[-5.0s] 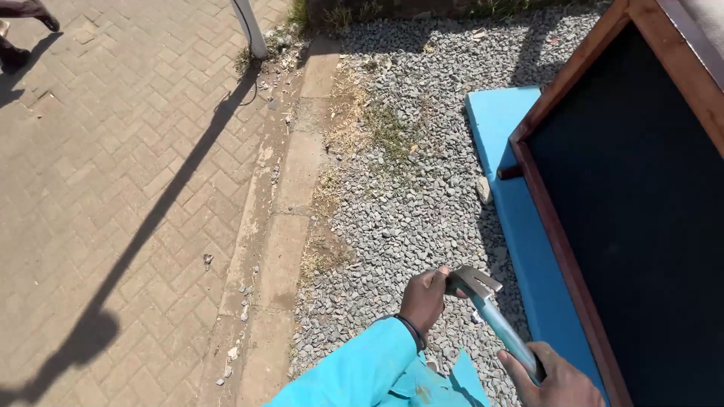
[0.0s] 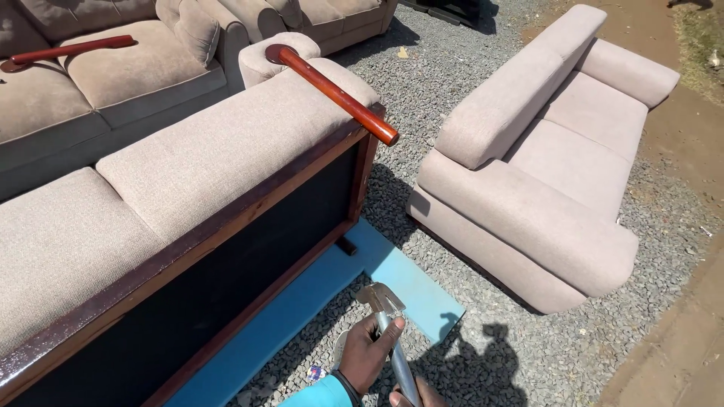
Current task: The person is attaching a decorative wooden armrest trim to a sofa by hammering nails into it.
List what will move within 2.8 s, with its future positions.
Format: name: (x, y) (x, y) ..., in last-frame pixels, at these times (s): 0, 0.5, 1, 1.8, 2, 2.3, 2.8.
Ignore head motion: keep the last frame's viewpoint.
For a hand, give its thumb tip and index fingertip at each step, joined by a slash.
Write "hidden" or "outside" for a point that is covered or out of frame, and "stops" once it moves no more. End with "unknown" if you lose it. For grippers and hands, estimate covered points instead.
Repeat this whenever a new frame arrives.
claw hammer with metal handle: hidden (453, 244) (454, 195) (454, 136) (441, 126) (412, 96) (365, 71)
left hand: (402, 318)/(404, 329) (419, 216)/(414, 227) (377, 164)/(363, 170) (356, 122)/(335, 127) (358, 116)/(338, 124) (360, 113)/(343, 118) (357, 108)/(345, 122)

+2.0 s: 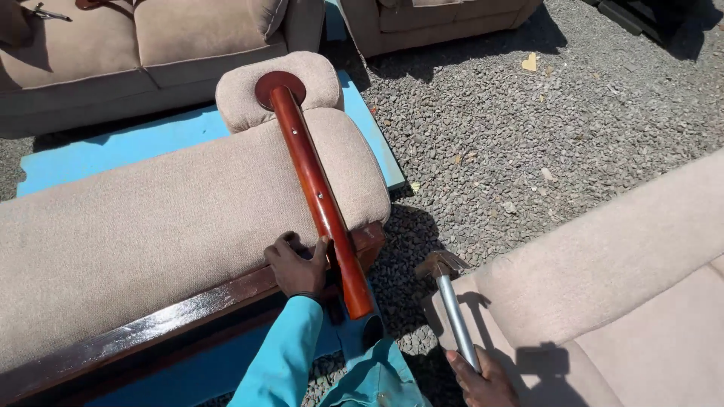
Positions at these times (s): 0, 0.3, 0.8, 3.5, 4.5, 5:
claw hammer with metal handle: (451, 305) (425, 234) (365, 169) outside hidden outside
left hand: (325, 238)/(293, 238) (325, 239)/(297, 238) (327, 227)/(303, 240) outside outside outside
right hand: (448, 352)/(452, 356) (429, 278)/(442, 288) (382, 199)/(395, 209) outside unknown

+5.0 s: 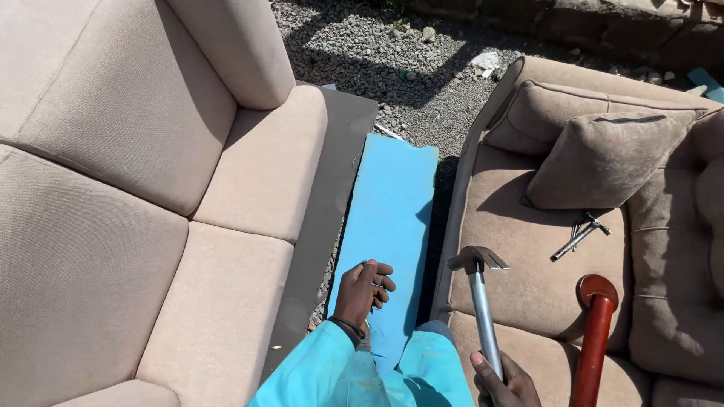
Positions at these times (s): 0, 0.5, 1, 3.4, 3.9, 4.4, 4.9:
claw hammer with metal handle: (481, 303) (569, 289) (587, 293) hidden hidden outside outside
red wooden armrest trim with round end: (594, 345) (594, 345) (594, 345) hidden hidden outside outside
bunch of long nails: (575, 235) (575, 235) (575, 235) (362, 35) outside outside outside
left hand: (374, 262)/(390, 274) (446, 249)/(447, 254) (562, 232)/(561, 234) (364, 27)/(376, 36) outside outside outside
right hand: (473, 350)/(476, 366) (553, 305)/(555, 321) (562, 297)/(559, 307) unknown

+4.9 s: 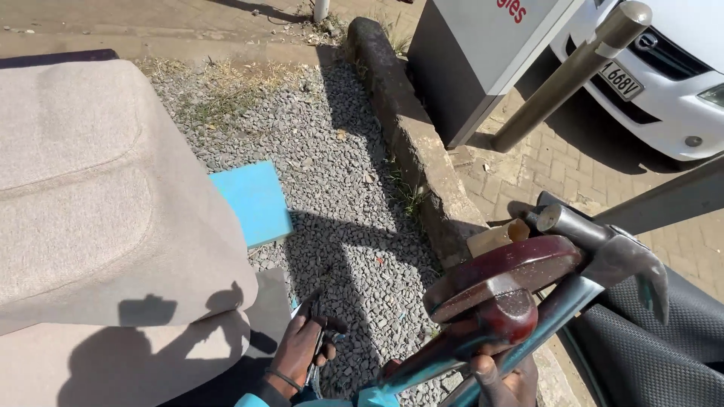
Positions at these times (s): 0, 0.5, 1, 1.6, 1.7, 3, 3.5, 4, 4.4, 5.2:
claw hammer with metal handle: (566, 305) (573, 167) (457, 47) outside outside hidden (10, 66) outside outside outside
red wooden armrest trim with round end: (464, 333) (514, 182) (422, 75) outside outside outside (45, 69) (54, 101) (57, 115) (40, 67)
bunch of long nails: (318, 345) (364, 235) (337, 183) (275, 33) (259, 4) (79, 25) (66, 92) (67, 111) (69, 123) (115, 60)
left hand: (321, 320)/(319, 293) (356, 213)/(361, 211) (325, 163)/(325, 166) (296, 23)/(289, 28) outside (50, 14)/(58, 35) (7, 66)/(59, 106) (29, 93)/(85, 126) (40, 118)/(88, 135) (96, 62)/(106, 65)
right hand: (477, 362)/(488, 327) (515, 198)/(512, 204) (433, 84)/(425, 83) outside outside unknown

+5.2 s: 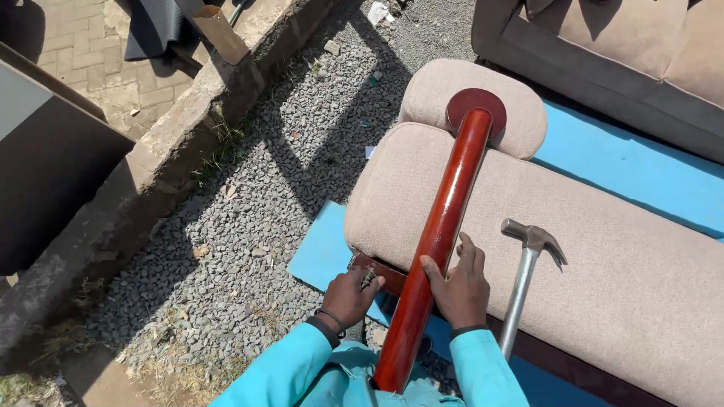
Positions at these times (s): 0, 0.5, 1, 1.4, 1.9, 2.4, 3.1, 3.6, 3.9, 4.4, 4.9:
red wooden armrest trim with round end: (438, 243) (440, 242) (446, 210) (440, 228) (446, 217) stops
bunch of long nails: (368, 278) (383, 321) (381, 299) (384, 291) (351, 299) (356, 282) (370, 278) (366, 286) (359, 319) (368, 330) outside
left hand: (385, 280)/(377, 291) (412, 342)/(398, 320) (412, 298)/(402, 301) (414, 296)/(398, 304) (346, 256)/(358, 265) (330, 253)/(347, 264) (351, 235)/(366, 231) (353, 256)/(375, 246) (354, 285)/(384, 282) (356, 310)/(394, 319) (350, 374)/(359, 392)
right hand: (427, 260)/(466, 236) (417, 240)/(463, 217) (417, 221)/(465, 201) (421, 214)/(466, 196) (361, 278)/(373, 257) (356, 297)/(369, 266) (370, 286)/(378, 306) (356, 295)/(370, 313) (353, 317)/(358, 336) (349, 333)/(346, 337) outside/(344, 405)

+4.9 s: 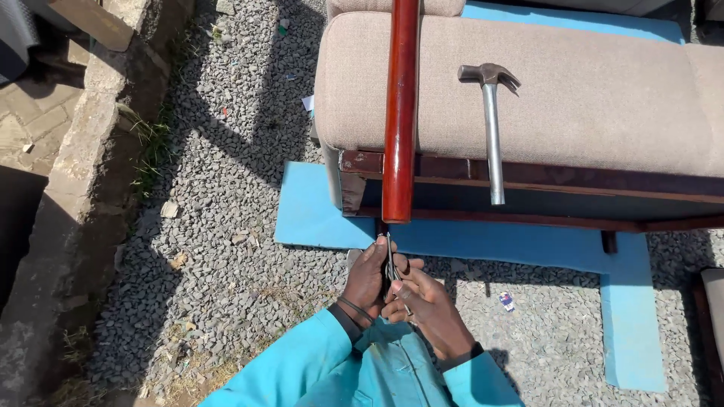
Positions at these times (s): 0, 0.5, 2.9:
claw hammer with metal handle: (492, 122) (492, 122) outside
bunch of long nails: (390, 260) (343, 285) outside
left hand: (381, 237)/(395, 250) (341, 256)/(358, 257) outside
right hand: (394, 279)/(387, 262) (389, 304)/(383, 304) outside

